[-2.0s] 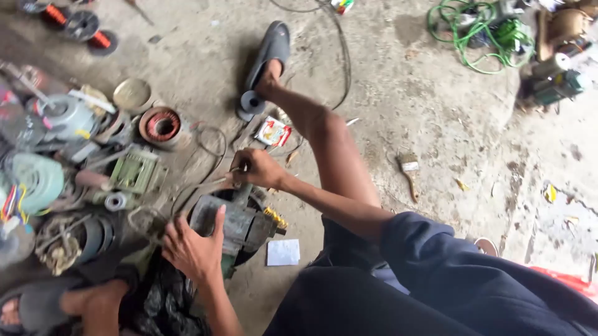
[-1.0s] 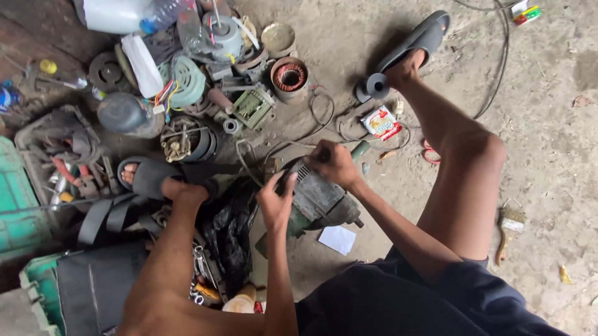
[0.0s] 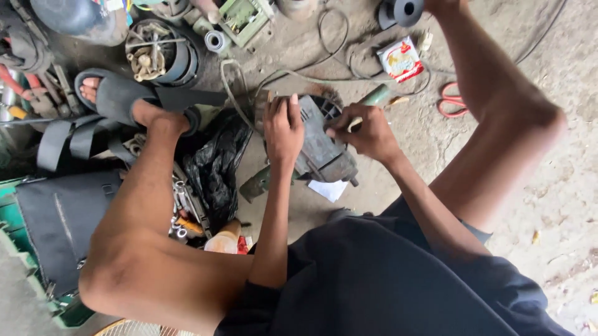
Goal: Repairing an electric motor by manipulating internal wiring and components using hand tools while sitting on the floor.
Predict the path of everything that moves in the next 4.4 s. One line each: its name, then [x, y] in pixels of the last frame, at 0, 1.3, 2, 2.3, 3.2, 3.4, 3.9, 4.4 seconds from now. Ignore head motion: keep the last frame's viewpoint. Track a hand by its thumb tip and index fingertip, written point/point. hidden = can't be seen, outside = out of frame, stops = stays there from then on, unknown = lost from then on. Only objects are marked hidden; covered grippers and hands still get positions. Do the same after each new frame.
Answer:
grey and green power tool with vented motor housing: [320, 143] [331, 151] stops
left hand: [294, 96]/[298, 111] [320, 111]/[320, 108] [327, 113]/[325, 108] [325, 117]/[322, 115] [327, 121]/[321, 111] [328, 122]/[320, 105] [329, 117]/[327, 113] [329, 118]/[325, 119]
right hand: [329, 136]/[336, 126] [328, 113]/[331, 105] [336, 117]/[338, 101] [335, 116]/[339, 109] [332, 113]/[330, 108] [329, 114]/[325, 112] [329, 115]/[336, 105] [329, 110]/[329, 109]

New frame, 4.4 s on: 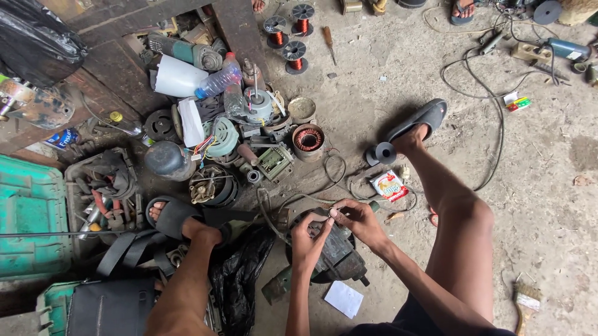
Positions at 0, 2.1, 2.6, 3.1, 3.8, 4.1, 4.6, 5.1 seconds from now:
grey and green power tool with vented motor housing: [335, 249] [323, 249] [322, 241] [322, 242] stops
left hand: [331, 220]/[328, 221] [218, 232]/[208, 232] [312, 225]/[289, 250] [313, 228]/[288, 254] stops
right hand: [330, 214]/[330, 213] [325, 220]/[334, 217] [323, 222]/[334, 221] [325, 220]/[332, 222] [323, 223]/[324, 213] [323, 224]/[330, 224] [323, 221]/[331, 221] [323, 232]/[333, 231]

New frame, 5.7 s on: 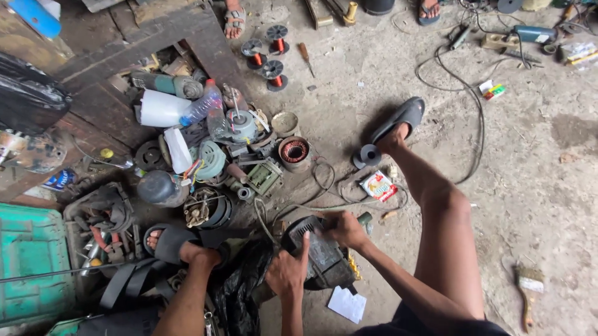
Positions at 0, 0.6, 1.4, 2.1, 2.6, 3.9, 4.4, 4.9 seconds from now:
left hand: [307, 240]/[290, 269] [302, 239]/[289, 268] [301, 241]/[291, 269] [298, 243]/[290, 272] [298, 245]/[290, 274] [312, 240]/[319, 242] [314, 239]/[316, 240] [320, 242]/[319, 235]
right hand: [317, 237]/[326, 236] [323, 234]/[324, 232] [318, 244]/[322, 230] [328, 234]/[320, 224] [328, 236]/[324, 223] [318, 246]/[314, 236] [319, 244]/[315, 235] [321, 237]/[321, 234]

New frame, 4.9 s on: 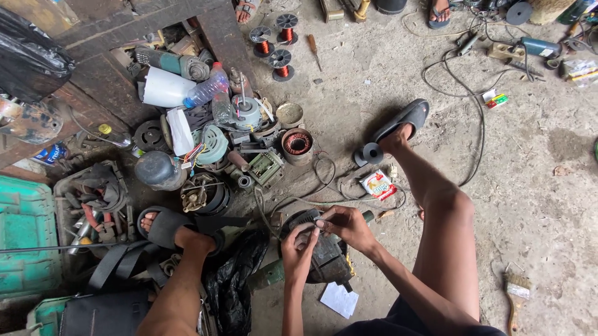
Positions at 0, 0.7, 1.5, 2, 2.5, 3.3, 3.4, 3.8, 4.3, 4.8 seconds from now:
left hand: [319, 232]/[317, 226] [274, 232]/[266, 239] [278, 239]/[276, 260] [321, 237]/[307, 224] [321, 239]/[314, 232] [314, 238]/[311, 233] [314, 239]/[312, 233] [312, 241]/[311, 229] [311, 236]/[311, 231] [301, 234]/[303, 232]

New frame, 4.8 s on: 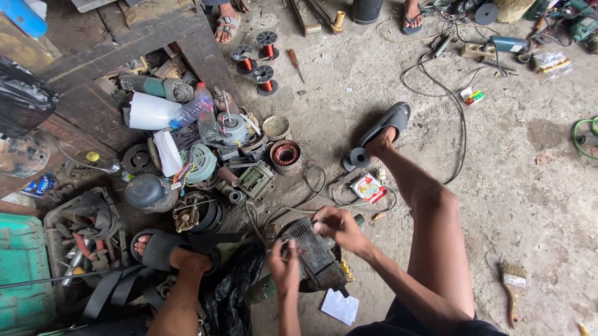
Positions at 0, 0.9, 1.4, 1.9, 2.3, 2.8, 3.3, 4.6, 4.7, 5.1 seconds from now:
left hand: [294, 243]/[296, 241] [206, 251]/[195, 258] [207, 251]/[198, 259] [217, 257]/[203, 249] [211, 253]/[207, 248] [211, 259]/[204, 250] [214, 258]/[202, 245] [217, 259]/[202, 249] [219, 260]/[204, 251] [213, 262]/[201, 257]
right hand: [315, 232]/[313, 225] [318, 231]/[322, 227] [319, 230]/[322, 225] [322, 230]/[323, 223] [321, 231]/[323, 223] [324, 232]/[325, 226] [317, 232]/[323, 226] [320, 238]/[330, 233] stops

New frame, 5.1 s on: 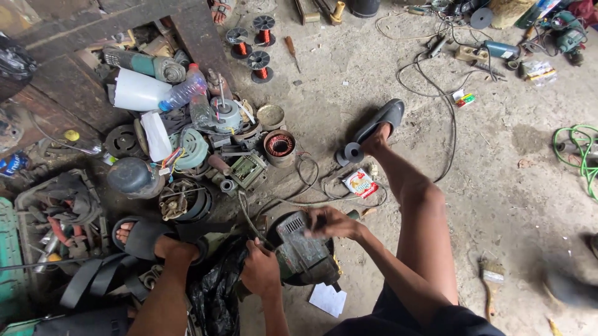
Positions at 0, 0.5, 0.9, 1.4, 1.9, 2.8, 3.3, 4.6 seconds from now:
grey and green power tool with vented motor housing: [303, 245] [302, 245] [300, 242] [298, 241] [297, 241] [291, 232] [293, 239] [293, 240]
left hand: [189, 257]/[176, 251] [189, 259]/[176, 252] [192, 250]/[176, 238] [192, 246]/[175, 239] [189, 245]/[176, 243] [253, 230]/[243, 236] [246, 232]/[245, 242] [245, 233]/[245, 242]
right hand: [302, 234]/[311, 229] [304, 234]/[311, 229] [301, 228]/[308, 224] [299, 227]/[307, 222] [297, 226]/[305, 221] [294, 232]/[301, 226] [295, 233]/[302, 229] [295, 237]/[299, 233]

